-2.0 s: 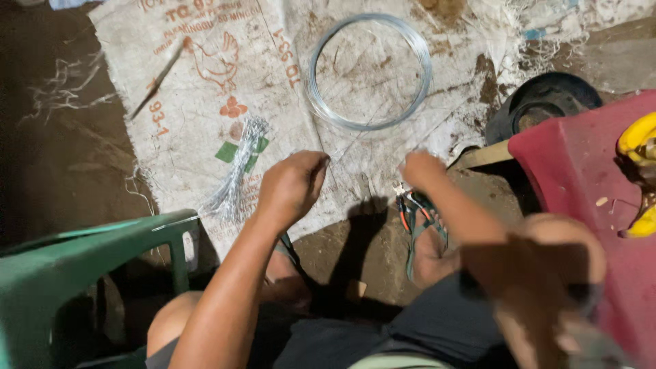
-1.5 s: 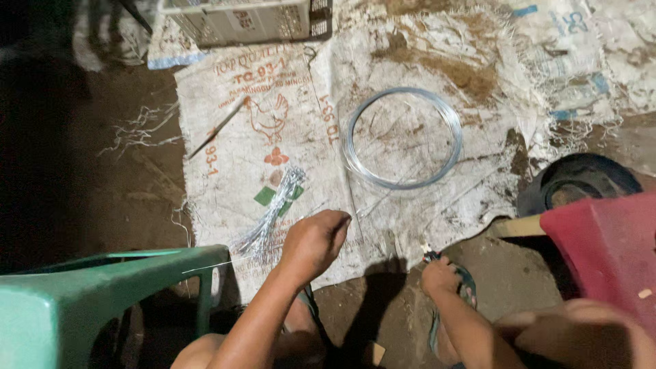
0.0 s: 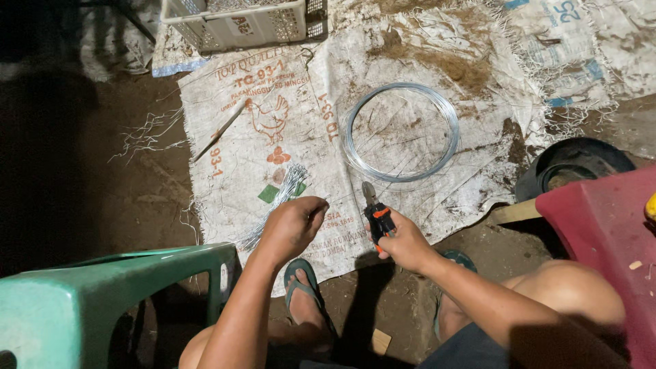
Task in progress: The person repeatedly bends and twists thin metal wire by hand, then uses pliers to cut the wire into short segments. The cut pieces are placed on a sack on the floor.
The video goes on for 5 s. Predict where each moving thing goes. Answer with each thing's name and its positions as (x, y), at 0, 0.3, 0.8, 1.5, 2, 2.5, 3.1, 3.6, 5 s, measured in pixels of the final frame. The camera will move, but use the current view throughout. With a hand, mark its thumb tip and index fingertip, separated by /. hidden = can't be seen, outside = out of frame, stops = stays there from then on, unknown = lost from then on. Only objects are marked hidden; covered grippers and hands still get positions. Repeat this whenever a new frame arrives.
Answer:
orange and black cutting pliers: (377, 217) (379, 219) (379, 218) (377, 216) (403, 219) hidden hidden (440, 269) (440, 269)
thin silver wire piece: (327, 203) (328, 203) (327, 204) (327, 205) (332, 207) (337, 194) (364, 179) (362, 182) (372, 201)
left hand: (324, 213)/(325, 208) (324, 212)/(324, 209) (322, 213)/(324, 208) (323, 218)/(325, 212) (328, 214)/(329, 210) (331, 200)/(335, 197) (357, 184)/(361, 181) (351, 188)/(354, 179) (367, 214)/(373, 205)
right hand: (379, 239)/(370, 218) (379, 239)/(370, 221) (379, 239)/(374, 228) (372, 234)/(375, 229) (405, 235)/(410, 224) (421, 254)/(432, 247) (390, 164)/(385, 153) (376, 186)/(373, 180) (371, 179)/(367, 185)

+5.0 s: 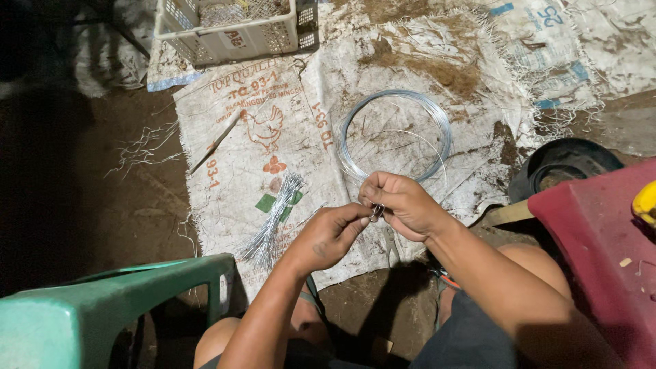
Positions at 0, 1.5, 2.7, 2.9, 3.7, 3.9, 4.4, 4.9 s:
thin silver wire piece: (372, 210) (370, 209) (361, 199) (356, 200) (367, 213) (358, 207) (367, 216) (354, 216)
left hand: (368, 223)/(373, 213) (367, 214)/(368, 210) (356, 201)/(358, 201) (354, 204)/(353, 202) (367, 227)/(364, 225) (356, 216)/(351, 217) (365, 231)/(359, 233) (349, 214)/(347, 212)
right hand: (371, 188)/(367, 194) (375, 208)/(380, 203) (368, 201)/(365, 197) (365, 208)/(362, 201) (368, 206)/(368, 211) (362, 212)/(358, 216) (380, 216)/(376, 214) (363, 227)/(366, 226)

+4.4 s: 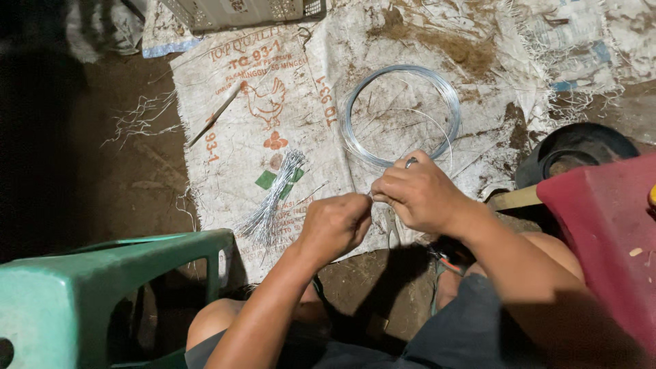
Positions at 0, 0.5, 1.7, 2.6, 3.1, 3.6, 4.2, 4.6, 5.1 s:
left hand: (367, 211)/(361, 213) (352, 192)/(350, 191) (367, 208)/(368, 206) (374, 210)/(373, 207) (357, 189)/(355, 189) (369, 205)/(364, 207) (360, 192)/(356, 191) (360, 202)/(354, 203) (368, 220)/(365, 218)
right hand: (383, 196)/(380, 194) (365, 207)/(368, 206) (371, 185)/(374, 189) (373, 188)/(378, 190) (366, 191)/(367, 196) (381, 188)/(382, 189) (365, 192)/(362, 194) (370, 198)/(371, 195) (375, 198)/(375, 205)

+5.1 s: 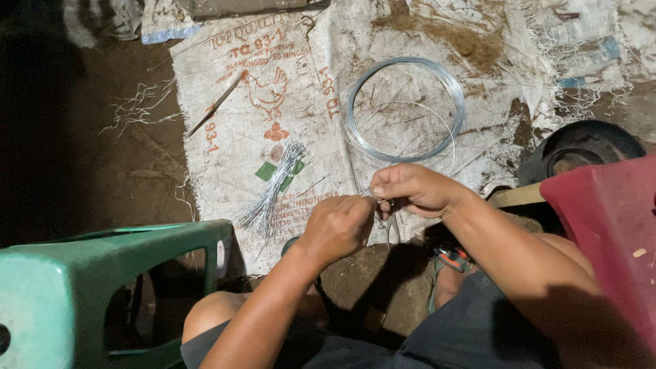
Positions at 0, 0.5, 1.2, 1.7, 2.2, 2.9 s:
thin silver wire piece: (373, 197) (368, 184) (360, 184) (372, 187) stops
left hand: (369, 212)/(366, 210) (362, 189)/(360, 186) (355, 189)/(356, 186) (367, 188)/(367, 189) (364, 187)/(364, 187) (367, 204)/(366, 191)
right hand: (377, 190)/(377, 197) (376, 181)/(371, 184) (402, 176)/(393, 166) (379, 185)/(377, 187) (376, 185)/(375, 192) (378, 191)/(379, 197)

